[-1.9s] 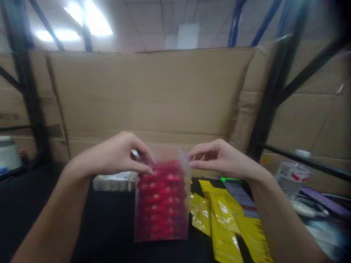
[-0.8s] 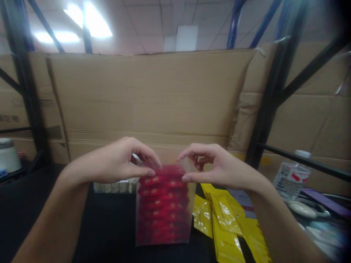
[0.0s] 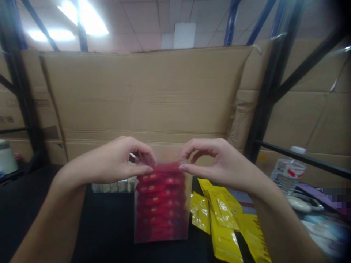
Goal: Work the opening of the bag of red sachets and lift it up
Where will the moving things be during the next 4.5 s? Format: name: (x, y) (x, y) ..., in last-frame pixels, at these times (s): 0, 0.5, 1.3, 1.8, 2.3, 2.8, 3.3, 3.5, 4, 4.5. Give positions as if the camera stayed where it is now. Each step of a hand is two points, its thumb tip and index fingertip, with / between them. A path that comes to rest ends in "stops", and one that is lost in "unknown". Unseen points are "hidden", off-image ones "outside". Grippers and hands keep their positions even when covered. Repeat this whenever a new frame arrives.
left hand: (152, 170)/(155, 172) (152, 170)/(151, 171) (162, 169)/(156, 169) (169, 174)/(184, 177) (172, 178)/(185, 166) (179, 168)/(190, 168) (147, 159)/(143, 158) (152, 168)/(147, 165) (150, 169)/(150, 156) (152, 166)/(153, 151)
right hand: (181, 169)/(181, 165) (183, 168)/(179, 164) (187, 172)/(182, 162) (189, 164)/(183, 159) (185, 174)/(177, 160) (185, 185)/(178, 174) (182, 166)/(183, 172) (182, 167)/(182, 170) (181, 163)/(180, 158) (178, 171)/(175, 158)

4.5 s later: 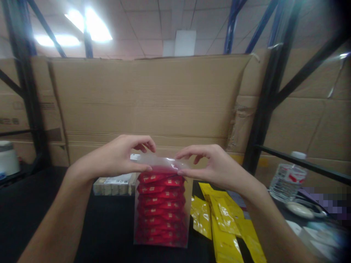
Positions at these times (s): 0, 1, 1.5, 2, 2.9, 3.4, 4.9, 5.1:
translucent pack of red sachets: (163, 203) (162, 204) (162, 204) (161, 204) (161, 205) (161, 203) (163, 211) (165, 212)
left hand: (155, 169)/(155, 155) (154, 167)/(154, 163) (154, 169)/(151, 161) (155, 169)/(156, 161) (155, 169)/(159, 166) (152, 166)/(158, 167) (154, 165)/(156, 163) (157, 166)/(155, 165)
right hand: (180, 174)/(177, 162) (181, 170)/(177, 167) (180, 172)/(181, 160) (178, 172)/(176, 164) (178, 170)/(177, 167) (178, 166)/(174, 164) (177, 169)/(178, 166) (179, 172)/(182, 169)

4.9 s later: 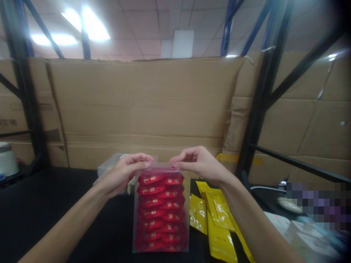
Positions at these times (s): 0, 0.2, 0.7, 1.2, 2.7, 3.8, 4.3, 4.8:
translucent pack of red sachets: (161, 208) (163, 209) (164, 210) (164, 211) (164, 211) (160, 215) (148, 194) (123, 150)
left hand: (152, 165)/(154, 163) (155, 166)/(154, 165) (153, 165)/(152, 166) (151, 165)/(151, 166) (151, 166)/(150, 168) (135, 204)/(131, 169) (128, 205)/(126, 167) (119, 173)/(111, 140)
right hand: (174, 168)/(175, 166) (176, 171)/(179, 168) (180, 170)/(177, 171) (179, 168)/(179, 172) (179, 181)/(179, 175) (178, 198)/(164, 175) (183, 173)/(173, 154) (194, 155)/(188, 151)

